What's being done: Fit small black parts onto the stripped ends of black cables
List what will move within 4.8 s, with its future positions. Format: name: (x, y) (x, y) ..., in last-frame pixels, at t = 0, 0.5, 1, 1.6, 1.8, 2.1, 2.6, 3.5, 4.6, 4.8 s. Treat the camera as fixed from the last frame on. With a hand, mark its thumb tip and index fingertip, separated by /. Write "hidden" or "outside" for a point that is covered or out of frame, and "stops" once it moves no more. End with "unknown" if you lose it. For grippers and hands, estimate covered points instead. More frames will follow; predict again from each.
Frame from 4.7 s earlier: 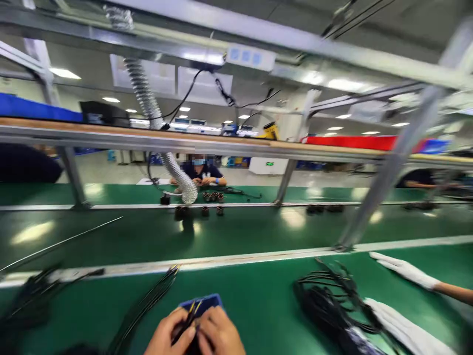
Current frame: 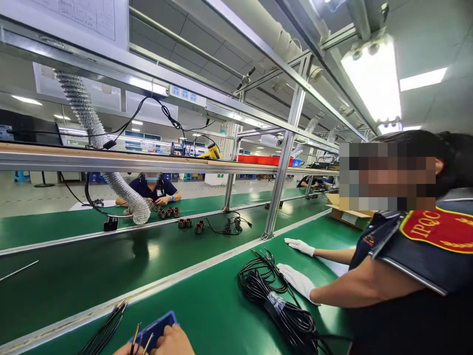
black cables with stripped ends: (139, 345) (135, 348) outside outside outside outside outside outside outside outside
right hand: outside (150, 354)/(147, 347) (159, 337)/(156, 338) (151, 353)/outside (151, 354)/outside (155, 348)/(148, 352) (155, 351)/(145, 337) (162, 345)/(153, 351) outside outside

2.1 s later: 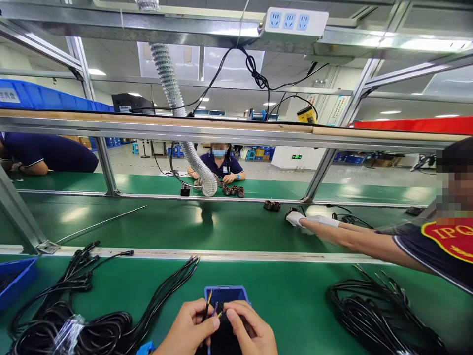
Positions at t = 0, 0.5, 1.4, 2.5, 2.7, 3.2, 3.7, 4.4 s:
left hand: (222, 318)/(212, 324) (221, 314)/(213, 317) (226, 326)/(214, 325) (215, 307)/(212, 310) (221, 317)/(216, 317) (219, 315)/(218, 315) (218, 317)/(217, 319) (218, 322)/(218, 324)
right hand: (228, 312)/(221, 310) (226, 312)/(217, 295) (233, 312)/(225, 312) (223, 329)/(218, 325) (222, 327)/(218, 328) (226, 317)/(220, 321) (237, 312)/(228, 318) (236, 317)/(228, 323)

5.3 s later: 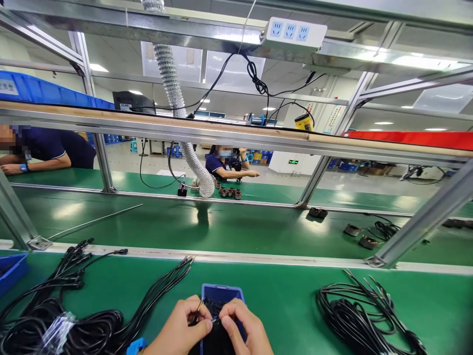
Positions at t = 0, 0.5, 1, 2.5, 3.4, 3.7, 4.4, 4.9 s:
black cables with stripped ends: (196, 317) (196, 319) (192, 311) (198, 319) (198, 319) (206, 322) (208, 312) (208, 316)
left hand: (213, 327)/(210, 331) (217, 328)/(212, 330) (212, 314)/(203, 318) (214, 327)/(208, 328) (207, 324)/(207, 317) (214, 319)/(207, 321) (222, 308)/(210, 315) (217, 314)/(211, 319)
right hand: (224, 315)/(221, 327) (220, 319)/(217, 329) (209, 325)/(211, 323) (215, 316)/(214, 315) (220, 335)/(219, 345) (221, 316)/(213, 327) (235, 305)/(227, 310) (235, 308)/(228, 316)

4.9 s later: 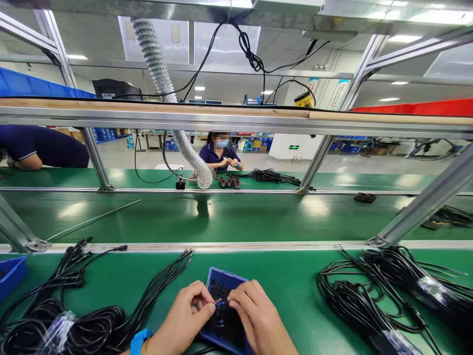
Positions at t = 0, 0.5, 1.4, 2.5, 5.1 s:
black cable bundle with plastic wrap: (366, 314) (366, 314) (366, 314) (366, 314) (349, 335)
left hand: (216, 305)/(211, 310) (219, 305)/(214, 310) (218, 317)/(213, 318) (215, 310)/(213, 310) unknown
right hand: (234, 299)/(227, 307) (224, 301)/(220, 311) (228, 296)/(222, 296) unknown

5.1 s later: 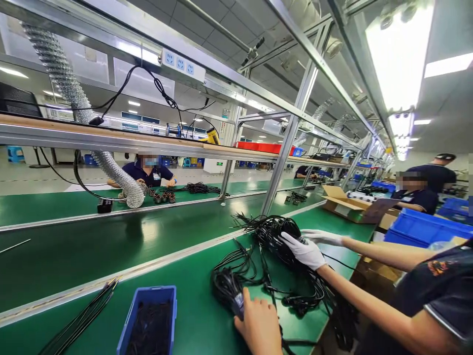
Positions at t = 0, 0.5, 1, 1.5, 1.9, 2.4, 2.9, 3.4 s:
black cable bundle with plastic wrap: (78, 323) (78, 323) outside outside outside outside outside outside
black cable bundle with plastic wrap: (238, 294) (210, 294) (209, 288) stops
blue bin of small black parts: (150, 325) (150, 325) (142, 335) (145, 322) stops
right hand: (243, 314)/(243, 291) (190, 314)/(189, 292) (151, 326)/(145, 318) (150, 321)/(144, 326) (157, 313)/(151, 322) (153, 306)/(149, 318) (147, 308)/(143, 320) (141, 318)/(136, 327)

